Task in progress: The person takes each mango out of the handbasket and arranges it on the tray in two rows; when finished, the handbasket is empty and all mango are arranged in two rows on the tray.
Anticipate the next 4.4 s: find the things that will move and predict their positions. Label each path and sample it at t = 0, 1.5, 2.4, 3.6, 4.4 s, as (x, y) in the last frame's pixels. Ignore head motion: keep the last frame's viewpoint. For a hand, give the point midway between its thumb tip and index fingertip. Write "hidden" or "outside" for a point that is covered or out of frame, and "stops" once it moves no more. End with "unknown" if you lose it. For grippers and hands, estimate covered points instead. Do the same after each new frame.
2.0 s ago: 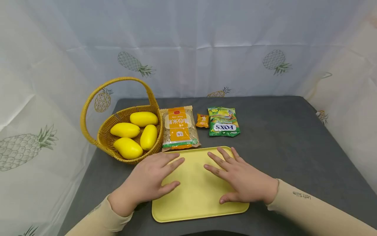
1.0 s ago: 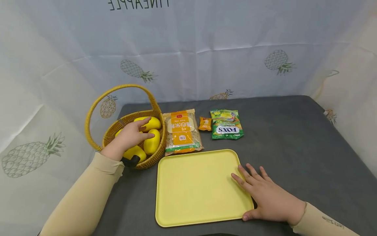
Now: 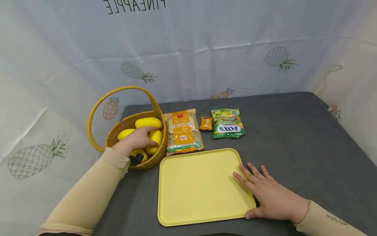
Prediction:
yellow mango: (154, 142) (165, 147) (172, 173) stops
left hand: (158, 137) (165, 147) (176, 171) (176, 167) (152, 120)

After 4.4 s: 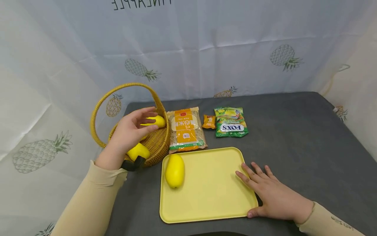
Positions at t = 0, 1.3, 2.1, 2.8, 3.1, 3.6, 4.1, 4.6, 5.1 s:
yellow mango: (153, 122) (154, 123) (153, 121) (152, 110) (157, 115) (175, 133) (206, 154) (222, 163) (221, 165)
left hand: (155, 117) (157, 118) (155, 120) (150, 107) (156, 110) (174, 131) (207, 151) (223, 161) (222, 161)

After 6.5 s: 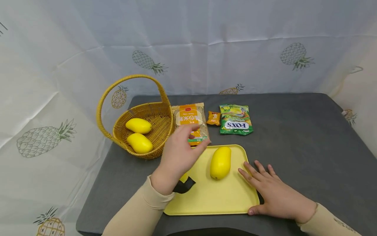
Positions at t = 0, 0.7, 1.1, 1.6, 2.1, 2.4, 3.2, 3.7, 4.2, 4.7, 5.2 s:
yellow mango: (138, 125) (138, 125) (138, 125) (143, 127) (143, 128) (144, 128) (152, 117) (164, 120) (180, 141) (194, 167) (203, 183)
left hand: (205, 134) (151, 101) (138, 108) (141, 119) (145, 122) (146, 123) (156, 113) (168, 117) (188, 145) (202, 175) (210, 190)

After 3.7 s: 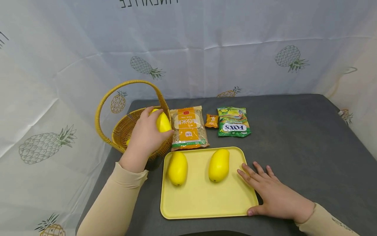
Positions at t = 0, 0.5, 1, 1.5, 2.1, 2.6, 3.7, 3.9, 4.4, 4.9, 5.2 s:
yellow mango: (161, 124) (177, 144) (192, 170) (201, 185) (200, 189) stops
left hand: (166, 121) (185, 147) (200, 177) (209, 192) (208, 196) (208, 196) (208, 196) (207, 196) (197, 180) (163, 134) (147, 120)

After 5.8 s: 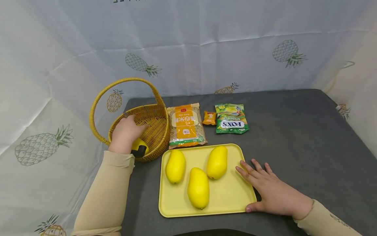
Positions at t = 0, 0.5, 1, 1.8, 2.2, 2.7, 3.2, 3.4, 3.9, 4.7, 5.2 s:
yellow mango: (137, 146) (138, 146) (139, 147) (143, 136) (147, 134) (157, 137) (177, 149) (185, 151) (213, 165) (236, 186) (237, 187)
left hand: (139, 121) (142, 134) (144, 143) (147, 125) (151, 123) (163, 127) (186, 142) (194, 148) (222, 161) (248, 186) (250, 187)

